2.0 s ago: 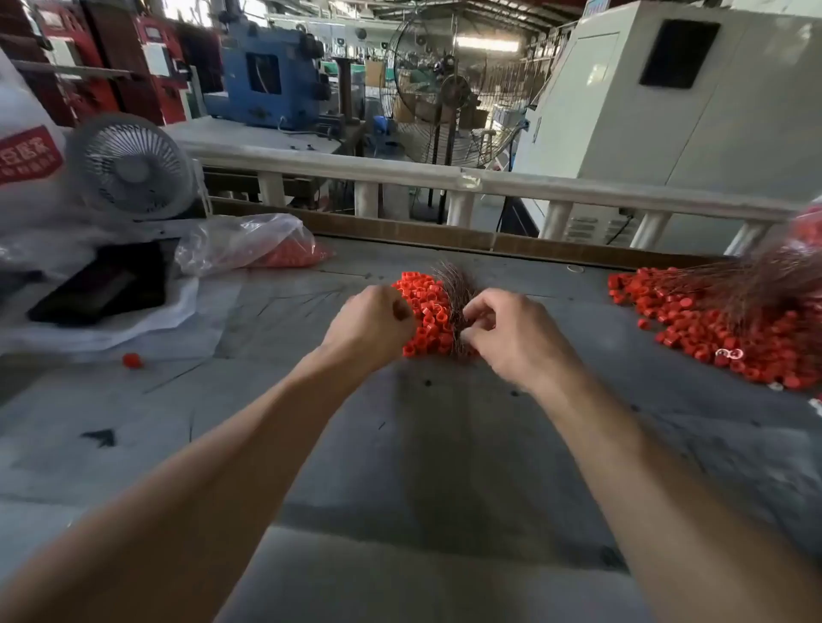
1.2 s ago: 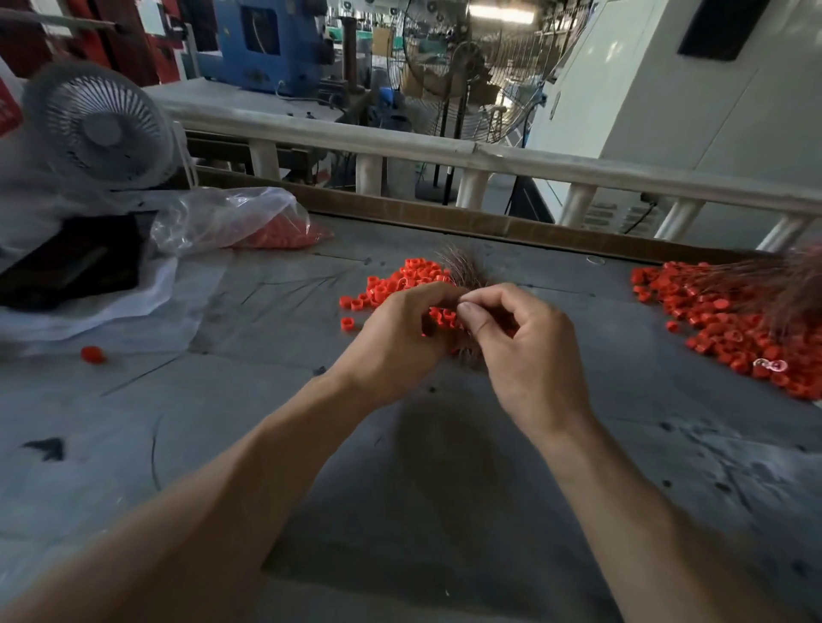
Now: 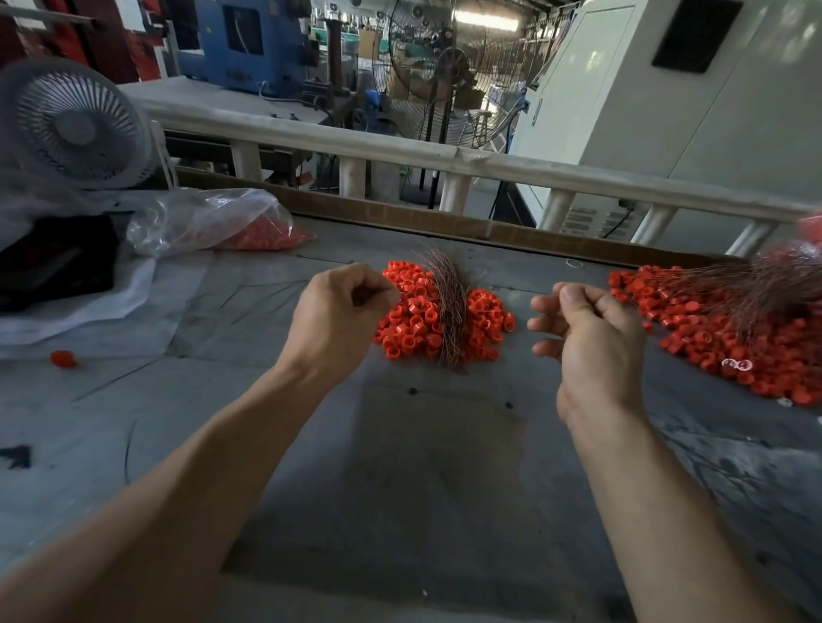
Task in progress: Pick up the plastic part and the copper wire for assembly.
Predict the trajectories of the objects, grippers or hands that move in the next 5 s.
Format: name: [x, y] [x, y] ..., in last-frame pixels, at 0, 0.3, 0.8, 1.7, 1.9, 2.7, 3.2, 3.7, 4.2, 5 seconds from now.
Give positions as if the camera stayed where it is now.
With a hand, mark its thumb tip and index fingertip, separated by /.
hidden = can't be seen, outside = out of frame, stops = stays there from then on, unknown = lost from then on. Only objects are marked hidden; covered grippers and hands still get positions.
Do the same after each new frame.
red plastic cap: hidden hidden hidden hidden [370, 327] [443, 310] [439, 308] [441, 310] stops
thin copper wire: [475, 292] [461, 301] [437, 318] hidden hidden [451, 317] [447, 313] [451, 312] [449, 318] [453, 319]
left hand: [395, 294]/[396, 296] [371, 273]/[373, 285] [430, 321]/[430, 322] [388, 334]/[394, 329] [383, 324]/[387, 323] [435, 326]/[441, 303] [437, 324]/[446, 300] [431, 314]/[443, 301] stops
right hand: [571, 291]/[554, 291] [568, 281]/[545, 302] [445, 324]/[438, 313] [483, 318]/[476, 325] [476, 320]/[467, 326] [459, 310]/[451, 309] [457, 311]/[448, 310] [460, 311]/[451, 311] [453, 318]/[448, 322] [459, 318]/[452, 316]

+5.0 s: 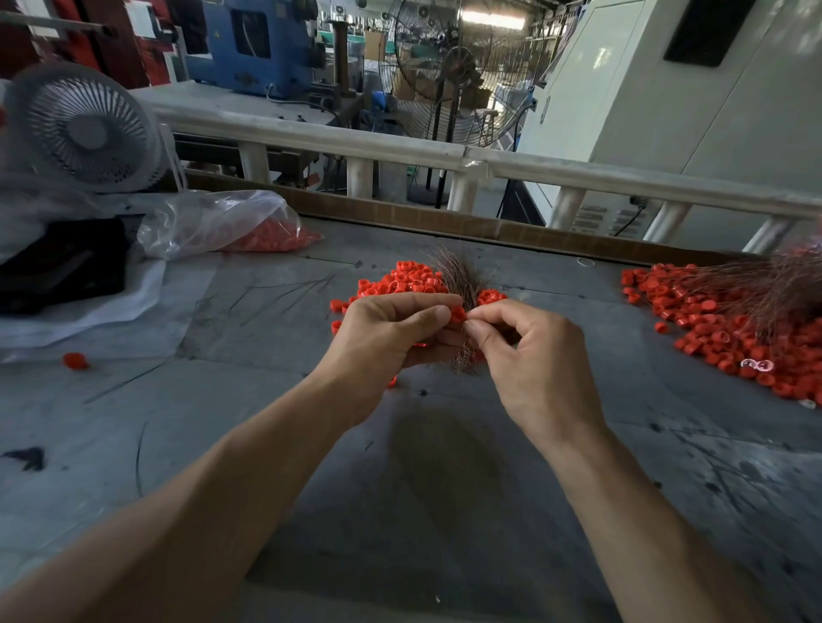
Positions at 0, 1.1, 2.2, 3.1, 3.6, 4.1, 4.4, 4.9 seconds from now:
red plastic cap: [456, 315] [457, 302] [440, 306] [456, 305] stops
left hand: [442, 317]/[454, 307] [446, 305]/[458, 301] [431, 304]/[439, 301] [447, 310]/[453, 302] [452, 315]/[460, 302] [449, 313]/[458, 307] [452, 317]/[459, 305] [448, 312]/[457, 312]
right hand: [470, 319]/[463, 317] [474, 329]/[452, 312] [491, 332]/[496, 329] [476, 307]/[474, 301] [470, 311]/[467, 307] [469, 315]/[462, 310] [467, 315]/[462, 311] [455, 318]/[462, 309]

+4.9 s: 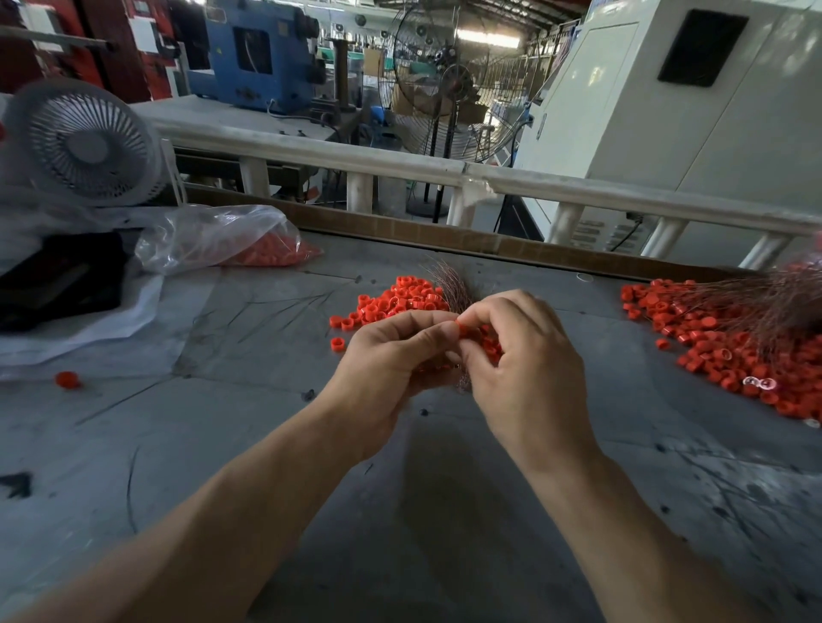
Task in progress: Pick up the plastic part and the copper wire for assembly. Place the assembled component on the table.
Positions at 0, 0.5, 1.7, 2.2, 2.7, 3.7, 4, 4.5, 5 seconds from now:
red plastic cap: [462, 328] [465, 330] hidden hidden hidden hidden hidden [583, 378] [583, 378]
left hand: [450, 331]/[459, 330] [451, 333]/[466, 337] [447, 348]/[455, 345] [420, 330]/[432, 334] [414, 359]/[397, 362] [422, 351]/[425, 346] [454, 358]/[460, 349] [441, 324]/[445, 324] [421, 321]/[431, 322]
right hand: [457, 337]/[464, 328] [468, 333]/[474, 336] [519, 329]/[514, 330] [575, 364]/[568, 368] [563, 354]/[566, 343] [472, 354]/[481, 361] [457, 342]/[461, 351] [452, 337]/[447, 329] [442, 354]/[441, 353]

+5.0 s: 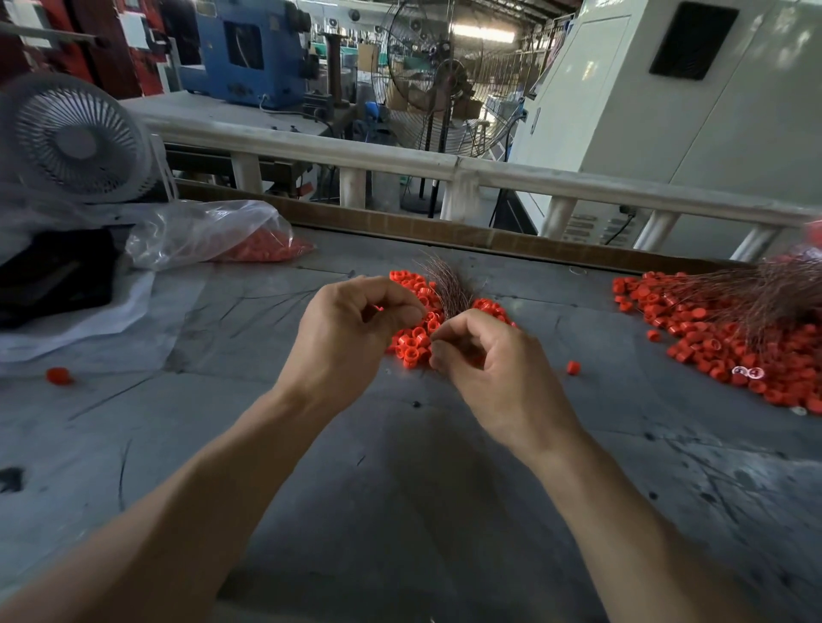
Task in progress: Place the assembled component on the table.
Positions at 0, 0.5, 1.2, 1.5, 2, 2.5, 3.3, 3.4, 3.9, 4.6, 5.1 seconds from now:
thin copper wire: [429, 326] [420, 311] [505, 336] [465, 325] [455, 325] [454, 325] [451, 329] [450, 330] [456, 331] [453, 331] [459, 327]
left hand: [412, 314]/[422, 314] [379, 278]/[386, 284] [438, 342]/[440, 334] [423, 340]/[429, 323] [426, 330]/[435, 310] [427, 331]/[439, 307] [433, 337]/[446, 307] [434, 336]/[445, 308] [434, 329]/[449, 308] stops
right hand: [433, 345]/[432, 345] [449, 336]/[446, 344] [531, 295]/[524, 308] [487, 315]/[481, 315] [466, 319]/[465, 326] [461, 316]/[460, 324] [453, 323]/[452, 329] [452, 325]/[452, 331] [458, 325]/[458, 335] [456, 324]/[456, 335] [466, 322]/[461, 329]

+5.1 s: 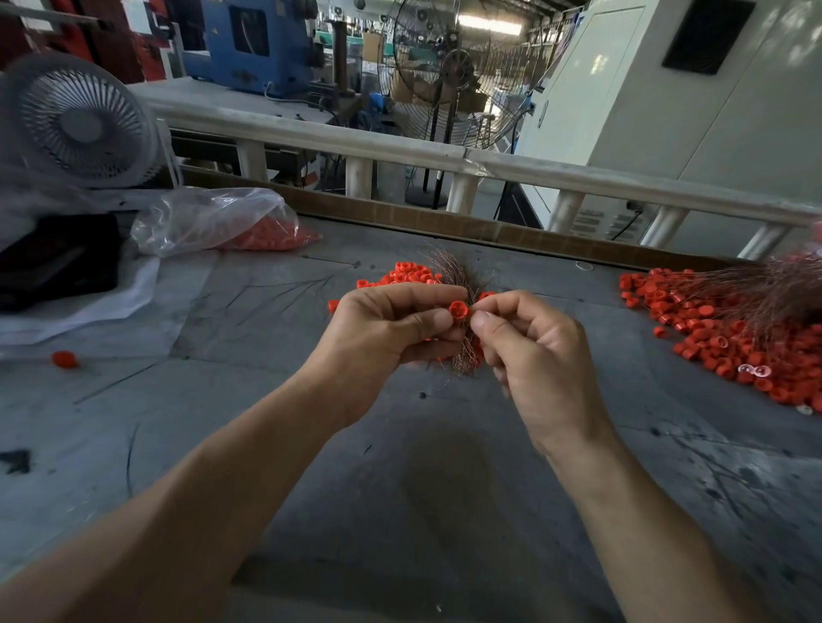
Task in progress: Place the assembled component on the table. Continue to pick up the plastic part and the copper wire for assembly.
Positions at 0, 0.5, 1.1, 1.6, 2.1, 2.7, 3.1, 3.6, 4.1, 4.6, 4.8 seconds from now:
red plastic cap: [459, 310] [452, 303] [439, 296] [426, 296] [420, 298] [414, 301] [417, 292] [423, 291] [428, 293] [430, 297] [434, 298]
thin copper wire: [469, 319] [465, 324] [466, 312] [476, 307] [455, 322] [453, 334] [446, 326] [443, 336] stops
left hand: [443, 320]/[458, 297] [443, 313]/[452, 298] [433, 303]/[439, 292] [419, 302]/[425, 292] [414, 322]/[419, 307] [407, 301]/[410, 294] [408, 295]/[413, 289] [414, 293]/[425, 286] [419, 299]/[426, 291] [422, 303]/[431, 295] [427, 303]/[438, 296]
right hand: [476, 313]/[471, 321] [469, 323]/[453, 316] [488, 310]/[473, 319] [532, 300]/[520, 343] [493, 323]/[490, 370] [484, 355]/[495, 357] [461, 338]/[454, 343] [449, 352]/[445, 356] [452, 343]/[452, 356] [446, 341]/[443, 363] [445, 339]/[444, 365]

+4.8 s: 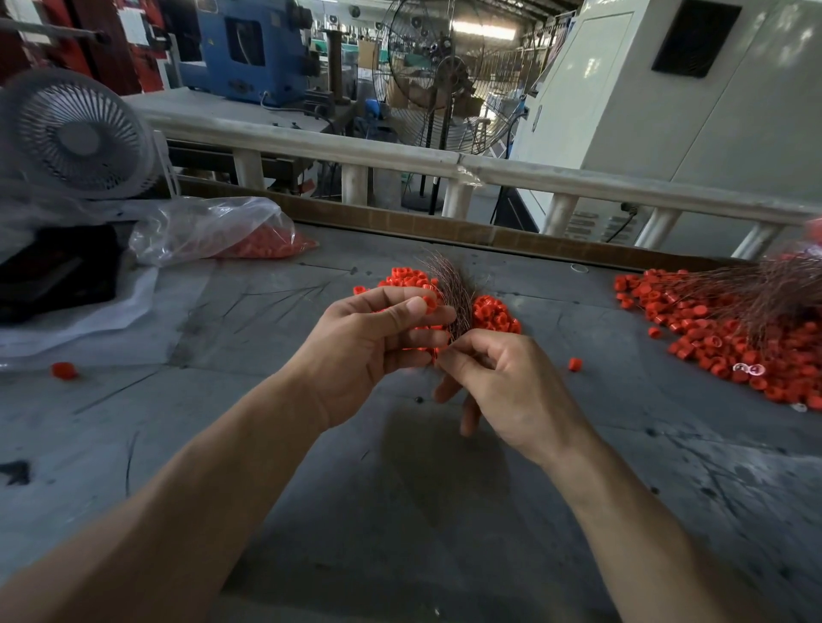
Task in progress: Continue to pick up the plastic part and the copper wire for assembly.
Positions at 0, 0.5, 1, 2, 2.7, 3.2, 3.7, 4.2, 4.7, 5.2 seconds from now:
red plastic cap: [429, 303] [429, 300] [433, 305] [444, 317] [445, 315] [449, 320] stops
thin copper wire: [438, 339] [442, 335] [449, 329] [453, 342] stops
left hand: [421, 309]/[433, 301] [421, 306]/[433, 296] [426, 310]/[437, 301] [432, 328]/[447, 312] [433, 325]/[449, 310] [438, 323]/[452, 312] [434, 329]/[452, 313] [437, 327]/[451, 317] [435, 327]/[452, 313] [437, 330]/[450, 320]
right hand: [441, 344]/[439, 369] [442, 336]/[440, 363] [455, 327]/[452, 339] [460, 321]/[452, 339] [460, 325]/[453, 332] [459, 325]/[457, 337] [459, 324]/[454, 335] [460, 324]/[449, 334] [458, 327]/[456, 341] [462, 330]/[455, 337]

